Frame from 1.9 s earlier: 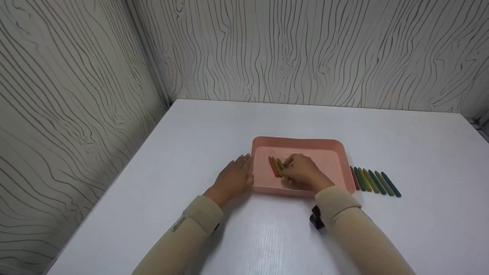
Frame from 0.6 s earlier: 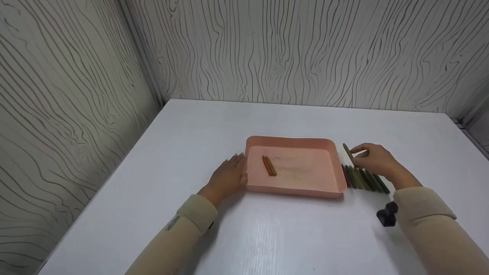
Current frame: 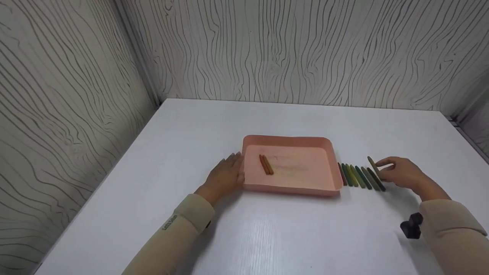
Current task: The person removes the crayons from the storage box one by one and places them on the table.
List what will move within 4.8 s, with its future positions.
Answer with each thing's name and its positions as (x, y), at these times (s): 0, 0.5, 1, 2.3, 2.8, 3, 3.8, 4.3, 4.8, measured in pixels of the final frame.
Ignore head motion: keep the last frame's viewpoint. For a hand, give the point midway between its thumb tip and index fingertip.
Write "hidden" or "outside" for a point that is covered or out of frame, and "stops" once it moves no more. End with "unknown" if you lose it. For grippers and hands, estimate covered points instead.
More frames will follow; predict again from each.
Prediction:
olive green crayon: (374, 167) (382, 178) hidden (382, 180) stops
right hand: (380, 176) (387, 184) unknown

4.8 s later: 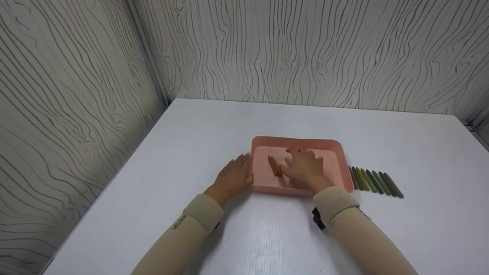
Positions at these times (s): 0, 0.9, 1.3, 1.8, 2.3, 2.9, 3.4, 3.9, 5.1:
mustard yellow crayon: (277, 166) (276, 165) (276, 166) (285, 159) (317, 154) (364, 157) (382, 170) (400, 184) (399, 186)
right hand: (289, 164) (284, 177) (285, 176) (293, 168) (323, 160) (372, 167) unknown

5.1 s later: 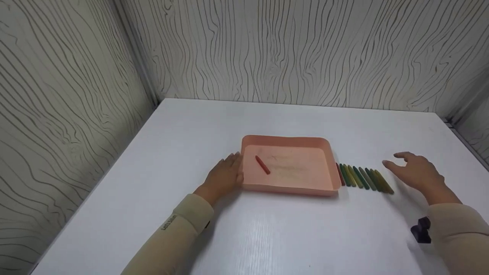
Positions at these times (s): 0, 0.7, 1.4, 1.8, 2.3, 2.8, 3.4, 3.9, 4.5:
red crayon: (263, 165) (263, 165) (263, 165) (263, 165) (263, 165) (263, 165) (261, 163) (264, 160) (286, 148)
right hand: (396, 165) (372, 141) (318, 140) (292, 147) (271, 155) (267, 165) (270, 171) (270, 169) (292, 156)

